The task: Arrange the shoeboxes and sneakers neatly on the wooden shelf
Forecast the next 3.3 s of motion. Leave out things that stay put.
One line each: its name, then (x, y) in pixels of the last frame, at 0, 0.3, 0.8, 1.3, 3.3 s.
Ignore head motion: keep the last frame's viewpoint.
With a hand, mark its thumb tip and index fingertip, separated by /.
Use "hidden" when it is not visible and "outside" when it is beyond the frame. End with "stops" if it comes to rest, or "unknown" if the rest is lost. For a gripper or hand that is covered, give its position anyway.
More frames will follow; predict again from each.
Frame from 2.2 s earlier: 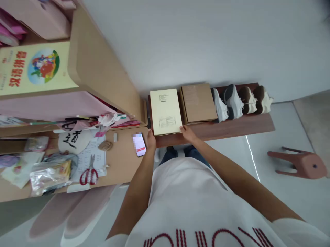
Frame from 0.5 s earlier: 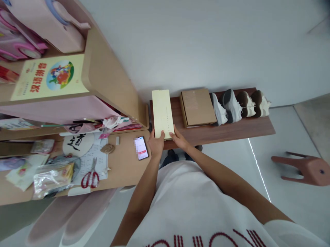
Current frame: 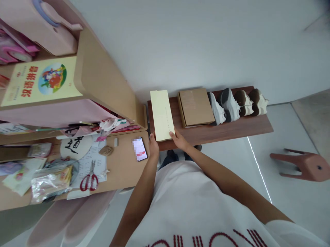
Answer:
left hand: (155, 134)/(157, 134) (159, 135)/(159, 136) (153, 134)/(152, 134) (153, 132)/(149, 131) (153, 129)/(149, 129)
right hand: (169, 132)/(170, 126) (173, 130)/(173, 124) (177, 129)/(179, 123) (175, 126)/(172, 125) (177, 127)/(177, 126)

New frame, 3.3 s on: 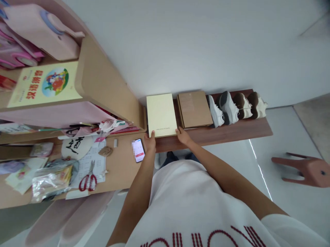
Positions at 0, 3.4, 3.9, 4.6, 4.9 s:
left hand: (152, 131)/(148, 131) (184, 127)/(185, 129) (186, 127)/(180, 126) stops
right hand: (176, 129)/(176, 128) (204, 120)/(208, 110) (210, 118)/(209, 111) (204, 122)/(201, 117) (203, 122)/(200, 117)

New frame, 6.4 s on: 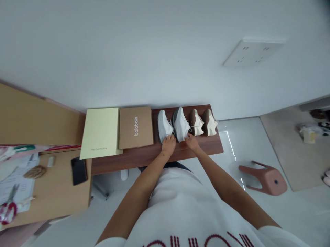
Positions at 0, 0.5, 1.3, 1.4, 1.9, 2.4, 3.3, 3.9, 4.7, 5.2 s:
cream sneaker with brown sole: (196, 123) (196, 123) (196, 123) (196, 123) (196, 123) (196, 123) (192, 119) (193, 116) (194, 117) (195, 118)
cream sneaker with brown sole: (209, 123) (209, 123) (209, 123) (209, 123) (209, 123) (209, 123) hidden (207, 115) stops
left hand: (176, 141)/(176, 142) (169, 140)/(171, 140) (167, 142)/(167, 141) (166, 142)/(167, 141) (165, 141)/(167, 140) (164, 142)/(166, 137) (196, 132)/(196, 130) (198, 131)/(197, 127) (198, 131)/(198, 127) (202, 139)/(197, 129)
right hand: (185, 138)/(185, 134) (184, 138)/(185, 138) (181, 138)/(181, 137) (181, 138)/(180, 137) (177, 138)/(177, 138) (177, 137)/(175, 135) unknown

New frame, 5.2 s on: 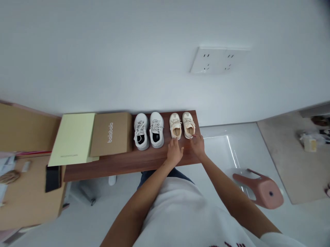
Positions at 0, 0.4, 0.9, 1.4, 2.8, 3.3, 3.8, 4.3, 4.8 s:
brown shoebox: (111, 134) (111, 134) (111, 134) (111, 134) (111, 134) (113, 135) (107, 135) (113, 138) (117, 139)
left hand: (181, 148)/(177, 137) (181, 139)/(178, 133) (178, 132)/(178, 132) (168, 146)/(165, 138) (129, 161)/(125, 158) (99, 152)/(102, 153) (106, 162)/(85, 152) (99, 161)/(98, 151) (63, 159)/(64, 158)
right hand: (191, 139)/(192, 135) (185, 136)/(191, 132) (198, 130)/(195, 132) (188, 142)/(189, 141) (164, 155)/(166, 155) (124, 144)/(134, 139) (121, 143)/(117, 146) (129, 148)/(137, 143) (117, 156)/(124, 150)

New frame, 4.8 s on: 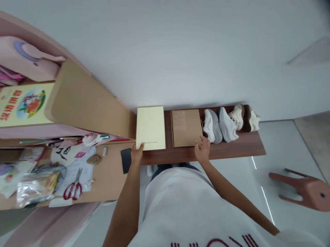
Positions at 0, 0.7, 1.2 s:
left hand: (143, 143)/(140, 143) (133, 157)/(122, 157) (137, 147)/(141, 144)
right hand: (195, 141)/(197, 136) (174, 154)/(173, 150) (164, 141)/(165, 141)

